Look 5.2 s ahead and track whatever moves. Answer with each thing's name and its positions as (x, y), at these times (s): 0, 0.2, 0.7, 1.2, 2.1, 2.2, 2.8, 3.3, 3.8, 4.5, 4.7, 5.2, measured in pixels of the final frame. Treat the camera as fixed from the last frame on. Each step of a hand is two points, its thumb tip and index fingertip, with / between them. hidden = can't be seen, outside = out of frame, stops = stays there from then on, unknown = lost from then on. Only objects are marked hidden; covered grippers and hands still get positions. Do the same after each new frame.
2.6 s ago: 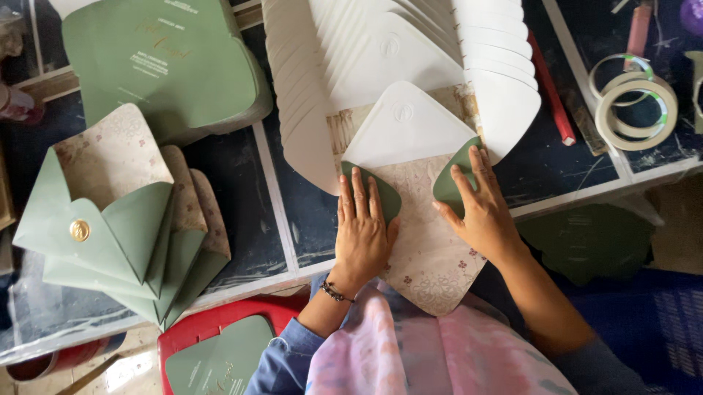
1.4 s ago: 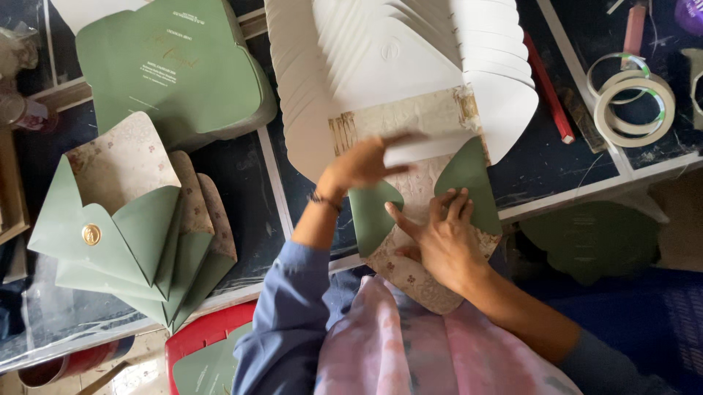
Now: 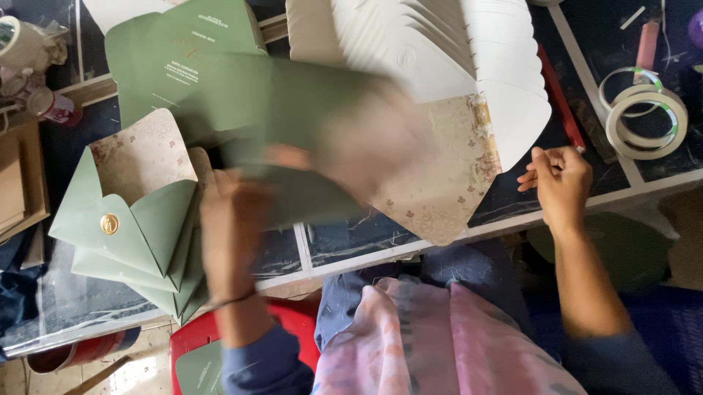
green envelope with floral lining: (302, 137) (107, 156) (120, 186) stops
green envelope with floral lining: (434, 148) (415, 147) (418, 181) (426, 194) (425, 197) (424, 195) (423, 200) (426, 199) (425, 200) stops
left hand: (273, 208)/(263, 189) (110, 223)/(89, 232) (248, 177)/(241, 155) (369, 169)/(353, 150) (335, 197)/(321, 165) (322, 204)/(304, 185) (405, 224)/(388, 185) (403, 226)/(387, 187) (395, 220)/(384, 184) (432, 213)/(441, 174) (428, 207)/(439, 173) (402, 202)/(383, 159)
right hand: (536, 156)/(538, 165) (523, 149)/(524, 165) (534, 190)/(552, 199) (483, 153)/(487, 140) (523, 167)/(539, 141) (534, 174)/(559, 151) (441, 208)/(461, 179) (448, 208)/(462, 180) (405, 247)/(400, 203) (417, 252)/(418, 222) (427, 206)/(430, 184) (439, 193)/(456, 154)

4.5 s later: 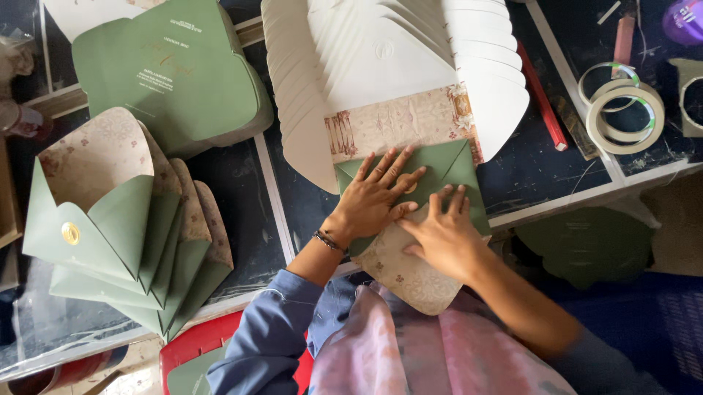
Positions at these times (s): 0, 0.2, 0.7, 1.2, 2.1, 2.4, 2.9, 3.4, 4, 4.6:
green envelope with floral lining: (412, 203) (411, 204) (411, 208) (179, 127) (90, 202) stops
green envelope with floral lining: (399, 118) (399, 118) (399, 118) (399, 118) (403, 204) (409, 204) (408, 202) (408, 203) (409, 205) (401, 208)
left hand: (418, 216)/(425, 176) (414, 209)/(424, 175) (388, 205)/(367, 162) (162, 227)/(165, 218) (358, 192)/(330, 157) (353, 183)/(332, 166) (349, 186)/(332, 172) (339, 208)/(326, 175) (392, 233)/(371, 193) (387, 230)/(369, 193)
right hand: (406, 255)/(406, 224) (413, 208)/(416, 186) (424, 194)/(440, 154) (507, 151)/(510, 152) (500, 189)/(503, 191) (462, 159)/(469, 142) (460, 163)/(466, 145) (472, 169)/(474, 150) (428, 216)/(449, 187) (428, 218)/(447, 184)

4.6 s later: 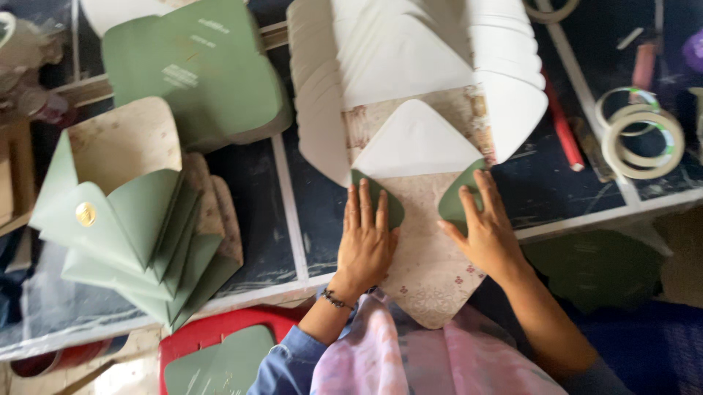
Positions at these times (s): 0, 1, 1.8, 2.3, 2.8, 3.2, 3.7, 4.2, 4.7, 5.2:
green envelope with floral lining: (422, 215) (427, 215) (424, 216) (425, 217) (422, 216) (426, 219) (100, 148) (103, 188) stops
green envelope with floral lining: (409, 90) (409, 90) (409, 90) (409, 90) (409, 90) (409, 90) (409, 90) (419, 179) (429, 203) (426, 205)
left hand: (400, 237)/(385, 199) (401, 159)/(392, 128) (426, 222)/(442, 192) (413, 219)/(425, 180) (406, 217)/(405, 176) (408, 224)/(400, 172) (97, 217)/(85, 230) (241, 197)/(226, 171) (370, 190)/(351, 159) (369, 186)/(354, 165)
right hand: (442, 229)/(463, 197) (400, 267)/(396, 215) (421, 268)/(410, 232) (425, 267)/(411, 230) (405, 216)/(421, 168) (445, 210)/(475, 168) (525, 155)/(532, 154) (526, 190)/(530, 217) (503, 183)/(509, 177) (482, 169)/(492, 154)

